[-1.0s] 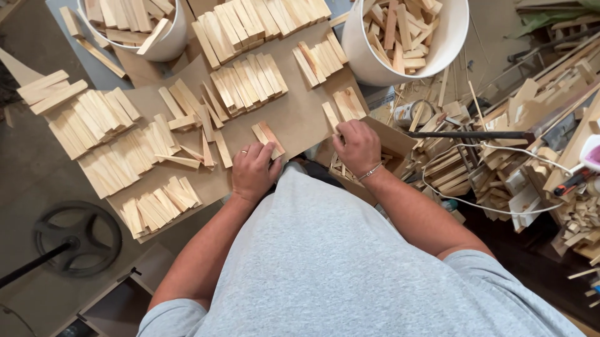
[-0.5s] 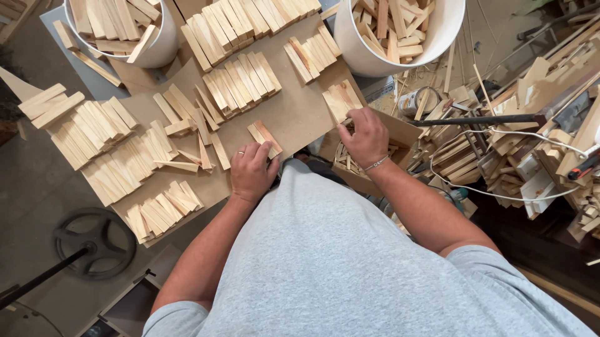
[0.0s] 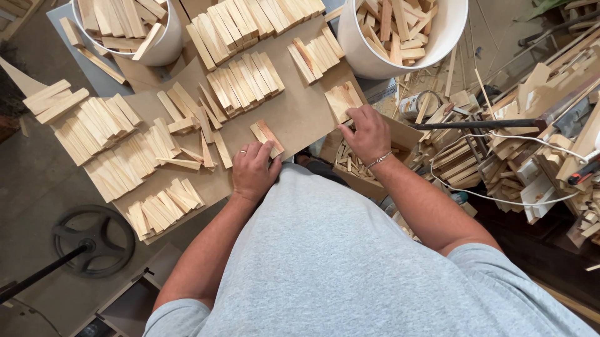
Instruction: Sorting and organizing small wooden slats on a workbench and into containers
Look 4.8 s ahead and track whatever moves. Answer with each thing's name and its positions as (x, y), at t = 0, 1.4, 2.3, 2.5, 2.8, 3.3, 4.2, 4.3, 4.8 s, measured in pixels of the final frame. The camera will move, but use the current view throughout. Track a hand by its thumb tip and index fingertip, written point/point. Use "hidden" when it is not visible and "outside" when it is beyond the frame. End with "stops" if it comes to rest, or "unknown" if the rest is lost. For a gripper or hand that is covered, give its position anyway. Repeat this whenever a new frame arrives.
pale wooden slat: (222, 150) (222, 150) (247, 151) (262, 149) (266, 146) (285, 132) (269, 139) (270, 138) (280, 126)
reddish wooden slat: (271, 137) (271, 137) (271, 137) (271, 137) (271, 137) (271, 137) (261, 137) (261, 137) (259, 149)
left hand: (279, 155)/(272, 144) (270, 169)/(267, 170) (249, 165)/(246, 165) (259, 163)/(262, 163) (271, 164)/(268, 161) (282, 161)/(267, 142) (278, 153)/(274, 145) (278, 153)/(273, 144) (248, 156)/(234, 147)
right hand: (340, 127)/(349, 114) (261, 150)/(263, 154) (286, 144)/(281, 138) (276, 160)/(270, 151) (273, 164)/(269, 152) (279, 137)/(287, 129) (283, 153)/(274, 134) (282, 155)/(274, 133) (291, 143)/(296, 134)

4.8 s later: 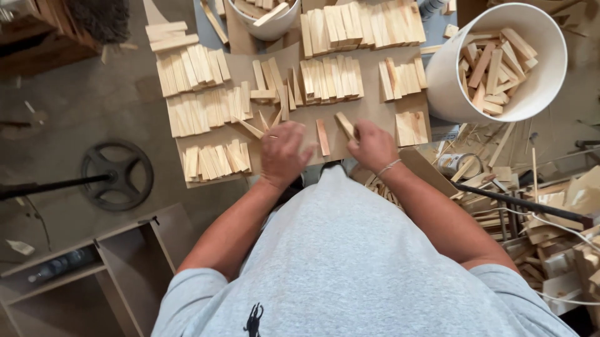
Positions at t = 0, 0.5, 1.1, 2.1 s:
pale wooden slat: (347, 127) (497, 66) (497, 66) hidden
tan wooden slat: (276, 120) (293, 121) (318, 162) (330, 146)
left hand: (313, 142)/(305, 128) (292, 128)/(282, 143) (315, 159)/(317, 150) (329, 162)/(326, 148)
right hand: (350, 146)/(358, 140) (483, 94)/(490, 89) (325, 176)/(331, 163) (337, 156)/(333, 147)

